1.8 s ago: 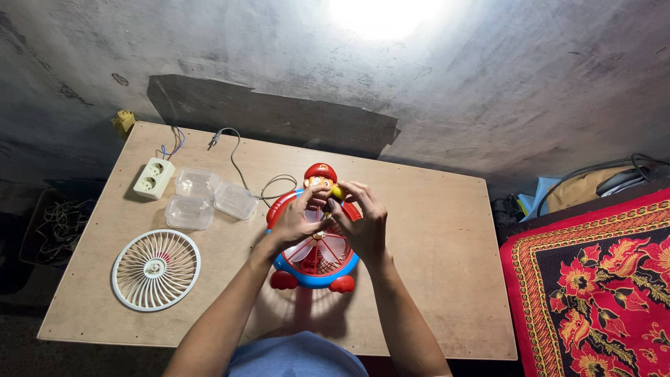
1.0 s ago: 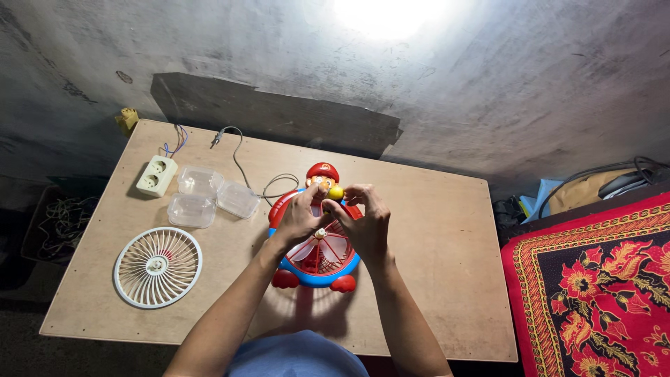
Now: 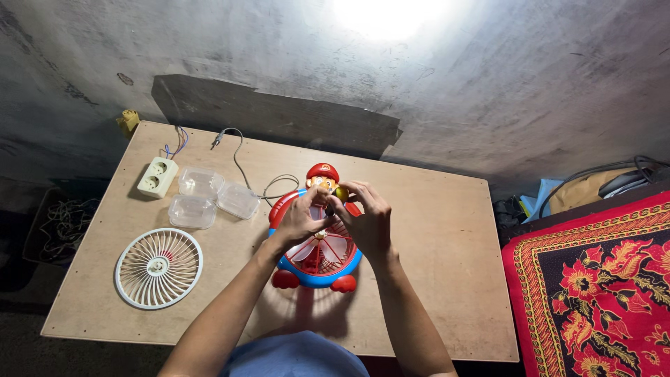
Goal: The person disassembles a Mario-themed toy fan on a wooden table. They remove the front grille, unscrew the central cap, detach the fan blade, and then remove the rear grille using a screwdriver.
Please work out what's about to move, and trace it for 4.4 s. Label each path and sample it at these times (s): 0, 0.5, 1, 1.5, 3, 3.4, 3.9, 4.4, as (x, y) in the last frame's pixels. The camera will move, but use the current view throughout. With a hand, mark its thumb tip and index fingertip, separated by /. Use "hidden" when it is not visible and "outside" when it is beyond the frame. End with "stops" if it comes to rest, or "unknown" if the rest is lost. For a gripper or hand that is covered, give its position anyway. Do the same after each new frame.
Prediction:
left hand: (338, 221)/(332, 198) (327, 218)/(338, 202) (339, 218)/(336, 193) (329, 219)/(340, 210) (336, 224)/(338, 181) (331, 223)/(338, 213) (342, 225)/(336, 190) (336, 217)/(334, 207)

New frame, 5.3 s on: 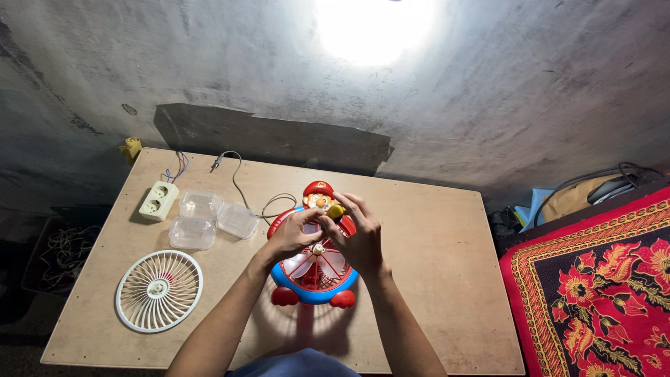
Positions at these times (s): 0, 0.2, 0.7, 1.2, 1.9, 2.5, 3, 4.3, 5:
yellow and black screwdriver: (331, 218) (333, 220) (329, 223) (333, 221) (334, 218) (339, 223) (358, 227) (344, 229) (347, 227)
left hand: (324, 234)/(329, 219) (330, 237)/(329, 219) (326, 236)/(332, 228) (338, 240)/(328, 217) (323, 231)/(327, 227) (317, 249)/(317, 227) (317, 260)/(322, 243) (333, 244)/(342, 226) (349, 243)/(345, 229)
right hand: (326, 219)/(335, 195) (325, 217)/(335, 200) (323, 222)/(331, 191) (325, 219)/(335, 200) (327, 223)/(349, 198) (337, 222)/(349, 201) (363, 227)/(373, 211) (344, 232)/(346, 209) (351, 221)/(357, 210)

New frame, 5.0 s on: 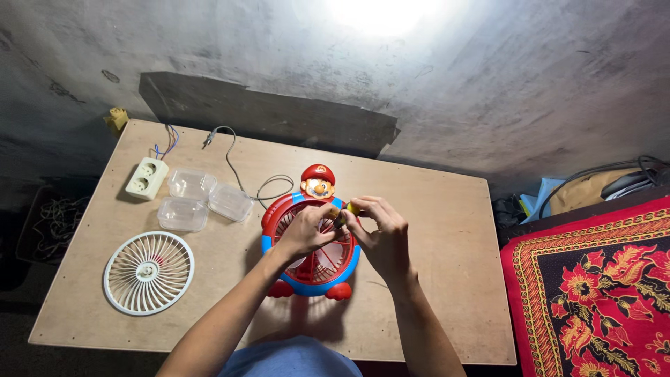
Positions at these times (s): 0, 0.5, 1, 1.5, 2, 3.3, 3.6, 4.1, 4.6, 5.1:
left hand: (344, 233)/(341, 218) (335, 229)/(345, 217) (348, 226)/(337, 211) (332, 232)/(345, 216) (349, 223)/(334, 212) (332, 231)/(344, 202) (332, 228)/(337, 212) (336, 231)/(344, 199) (332, 228)/(333, 217) (332, 230)/(341, 198)
right hand: (347, 213)/(354, 202) (350, 222)/(347, 196) (345, 211)/(355, 202) (340, 227)/(338, 201) (334, 217)/(350, 199) (344, 218)/(344, 192) (342, 217)/(350, 190) (342, 215)/(348, 191) (332, 215)/(349, 191) (343, 217)/(345, 193)

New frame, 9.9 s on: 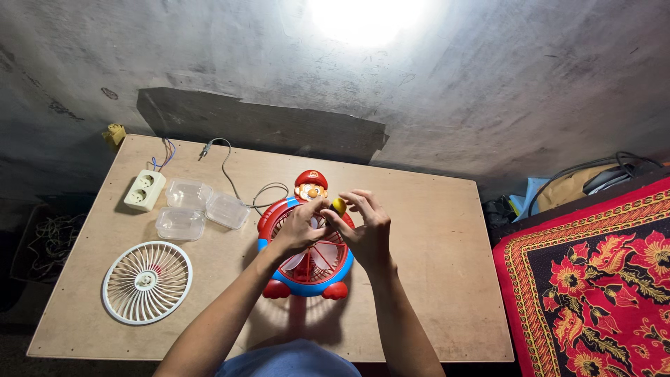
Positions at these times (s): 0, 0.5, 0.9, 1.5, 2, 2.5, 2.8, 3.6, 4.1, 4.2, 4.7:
yellow and black screwdriver: (333, 213) (333, 213) (335, 213) (335, 215) (335, 213) (336, 212) (337, 211) (343, 211) (365, 210) (363, 208) (366, 230)
left hand: (336, 227)/(332, 212) (327, 226)/(336, 213) (333, 228)/(331, 211) (330, 228)/(334, 220) (329, 228)/(338, 200) (330, 226)/(330, 210) (329, 230)/(337, 209) (323, 237)/(325, 210) (319, 228)/(328, 216) (312, 225)/(323, 213) (326, 224)/(333, 218)
right hand: (327, 212)/(343, 191) (335, 215)/(336, 190) (330, 208)/(342, 192) (333, 211)/(344, 185) (338, 211)/(338, 192) (328, 213)/(346, 193) (339, 209)/(344, 188) (337, 211)/(349, 192) (387, 205)/(395, 191) (387, 206)/(393, 192) (365, 235)/(367, 219)

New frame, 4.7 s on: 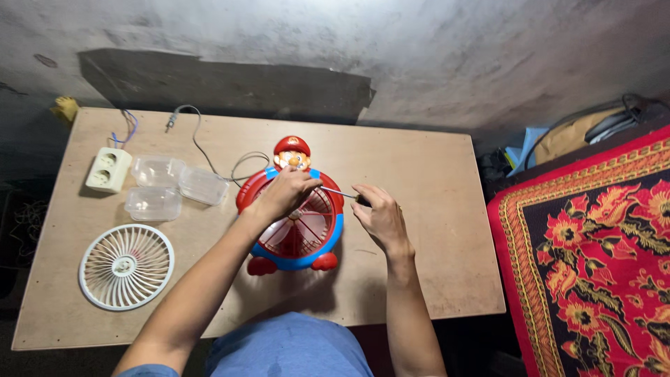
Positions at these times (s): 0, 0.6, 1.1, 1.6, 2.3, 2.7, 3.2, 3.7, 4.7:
yellow and black screwdriver: (355, 198) (366, 201) (353, 210) (357, 204) (359, 216) stops
small white central fan cap: (294, 214) hidden hidden hidden (286, 207) (287, 205) (270, 197) (171, 222) (152, 227)
left hand: (311, 194)/(318, 186) (332, 204)/(335, 172) (326, 208)/(326, 178) (306, 207)/(306, 181) (280, 217)/(282, 201) (279, 217)/(283, 203) (262, 199)/(265, 192) (184, 220)/(193, 214) (139, 238)/(136, 222)
right hand: (354, 204)/(355, 187) (364, 208)/(370, 199) (347, 215)/(358, 206) (349, 200)/(357, 186) (290, 217)/(289, 205) (292, 213)/(290, 202) (276, 204)/(277, 190) (181, 227)/(177, 212) (173, 236)/(173, 217)

